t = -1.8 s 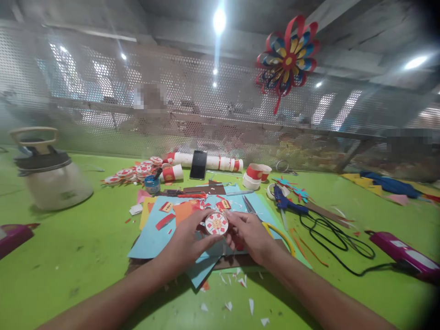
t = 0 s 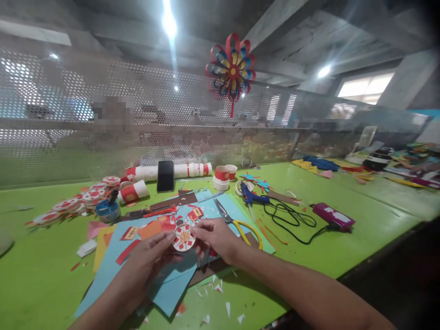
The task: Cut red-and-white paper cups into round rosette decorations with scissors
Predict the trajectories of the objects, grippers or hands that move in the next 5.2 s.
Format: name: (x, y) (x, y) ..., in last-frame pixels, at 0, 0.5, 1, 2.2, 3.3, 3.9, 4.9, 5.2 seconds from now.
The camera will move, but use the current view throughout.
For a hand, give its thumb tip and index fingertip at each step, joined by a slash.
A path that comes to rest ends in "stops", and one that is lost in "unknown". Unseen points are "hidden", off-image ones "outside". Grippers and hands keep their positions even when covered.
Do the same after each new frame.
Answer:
left hand: (180, 233)/(187, 237) (182, 235)/(183, 248) (181, 236)/(186, 238) (173, 231)/(179, 246) (174, 229)/(184, 230) (175, 229)/(182, 228) (174, 230)/(180, 226) (173, 232)/(178, 226)
right hand: (190, 228)/(192, 238) (191, 224)/(193, 239) (189, 227)/(191, 237) (191, 231)/(187, 235) (200, 219)/(196, 235) (191, 236)/(193, 243) (194, 226)/(196, 241) (191, 234)/(193, 241)

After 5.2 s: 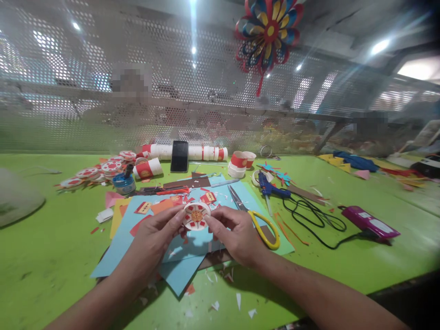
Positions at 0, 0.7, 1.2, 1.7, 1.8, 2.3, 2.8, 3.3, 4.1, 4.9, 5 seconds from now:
round red-and-white paper rosette: (197, 216) (197, 211) (196, 212) (196, 214) (196, 214) (197, 214) (199, 209) (195, 218) (194, 219) (197, 231) (196, 233)
left hand: (186, 215)/(192, 209) (181, 207)/(194, 212) (187, 212)/(197, 210) (188, 212)/(195, 218) (188, 212)/(194, 222) (184, 209)/(192, 223) (160, 196)/(165, 199) (191, 212)/(192, 212) (190, 213)/(192, 226) (194, 221)/(194, 230) (193, 223)/(194, 229)
right hand: (206, 220)/(207, 227) (207, 210)/(207, 222) (204, 215)/(203, 224) (204, 212)/(206, 225) (205, 211)/(206, 226) (206, 209)/(208, 224) (209, 205)/(212, 221) (205, 212)/(207, 229) (203, 213)/(207, 229) (239, 151)/(240, 150) (234, 153)/(237, 150)

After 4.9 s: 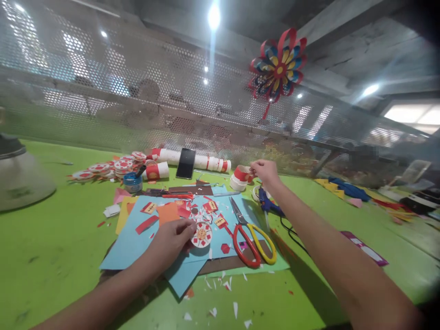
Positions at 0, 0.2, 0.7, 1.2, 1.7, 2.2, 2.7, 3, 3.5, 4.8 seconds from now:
round red-and-white paper rosette: (201, 236) (200, 238) (201, 239) (199, 239) (196, 241) (196, 241) (196, 241) (196, 241) (197, 238) (186, 256)
slit red-and-white paper cup: (241, 173) (239, 174) (242, 171) (233, 177) (213, 191) (192, 195) (188, 213) (183, 211) (162, 229) (178, 243)
slit red-and-white paper cup: hidden hidden hidden hidden (227, 179) (216, 188) (250, 163) (245, 181) (248, 197) (248, 197)
left hand: (201, 226)/(199, 235) (199, 227)/(198, 233) (197, 229)/(195, 231) (195, 229)/(193, 226) (204, 210)/(210, 207) (181, 190)/(195, 191) (190, 201)/(197, 195) (185, 205)/(192, 192) (162, 226)/(167, 201) (184, 239)/(175, 250)

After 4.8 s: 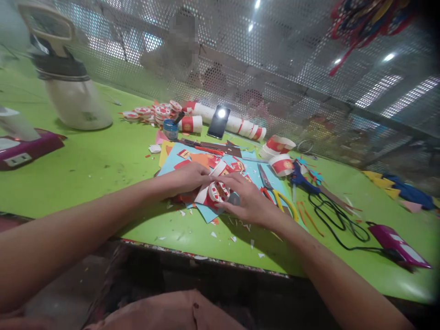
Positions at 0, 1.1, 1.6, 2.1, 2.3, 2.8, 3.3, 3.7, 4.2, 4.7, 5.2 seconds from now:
round red-and-white paper rosette: (219, 192) (230, 180) (233, 169) (213, 196) stops
slit red-and-white paper cup: (210, 183) (214, 193) (214, 189) (216, 181) (216, 178) (217, 177) (219, 180) (220, 175) (217, 177) (219, 175) (218, 172)
left hand: (215, 182)/(206, 188) (213, 195)/(222, 177) (214, 196)/(217, 181) unknown
right hand: (219, 202)/(212, 180) (227, 188)/(223, 171) (230, 178)/(227, 163) (213, 209)/(209, 190) (211, 208)/(208, 190) (211, 212)/(208, 190) (230, 197)/(219, 190) (217, 204)/(212, 189) (211, 205)/(209, 189) (213, 205)/(209, 187) (213, 206)/(212, 191)

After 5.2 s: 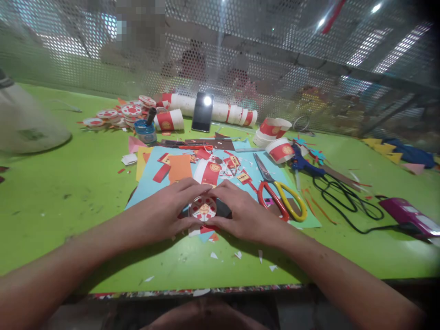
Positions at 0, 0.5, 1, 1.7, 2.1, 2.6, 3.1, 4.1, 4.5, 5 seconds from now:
slit red-and-white paper cup: (207, 179) (209, 179) (209, 178) (209, 177) (209, 177) (211, 175) (209, 177) (211, 187) stops
left hand: (203, 221)/(214, 192) (207, 218)/(214, 188) (205, 218)/(216, 186) (205, 221)/(214, 185) (204, 217)/(212, 183) (205, 219)/(212, 177) (204, 219)/(214, 182) (203, 217)/(210, 182) (206, 218)/(210, 186) (206, 219)/(209, 189)
right hand: (208, 221)/(203, 203) (207, 220)/(203, 202) (206, 220)/(205, 198) (209, 219)/(202, 193) (209, 220)/(202, 192) (211, 221)/(201, 194) (212, 221)/(205, 198) (256, 181)/(253, 179) (277, 199)/(272, 180) (272, 197)/(273, 185)

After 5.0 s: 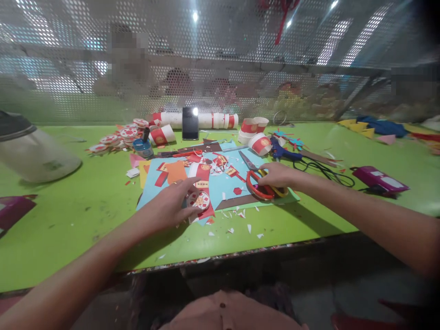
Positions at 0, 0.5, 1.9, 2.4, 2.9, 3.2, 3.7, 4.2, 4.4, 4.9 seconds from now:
round red-and-white paper rosette: (199, 201) (199, 202) (198, 200) (198, 199) (199, 199) (199, 199) (198, 195) (197, 195) (194, 192) (193, 184)
slit red-and-white paper cup: (201, 183) (200, 185) (199, 182) (200, 181) (200, 180) (200, 180) (200, 175) (201, 172) (200, 171) (199, 165)
scissors with red and yellow handles: (256, 172) (282, 163) (251, 190) (255, 192) (256, 194) (257, 194) (269, 199) (282, 209) (283, 211) (274, 219)
left hand: (201, 207)/(201, 184) (200, 208)/(201, 184) (197, 207)/(198, 202) (197, 201)/(197, 196) (199, 189)/(179, 169) (204, 195)/(189, 174) (204, 192)/(191, 164) (203, 191)/(195, 160) (200, 189)/(194, 158) (199, 182)/(192, 153)
right hand: (257, 183)/(258, 175) (275, 178)/(276, 171) (253, 201)/(254, 201) (260, 207)/(256, 204) (262, 209)/(257, 205) (262, 209)/(257, 205) (266, 208)/(256, 203) (277, 220)/(264, 208) (276, 221)/(262, 213) (267, 235)/(258, 223)

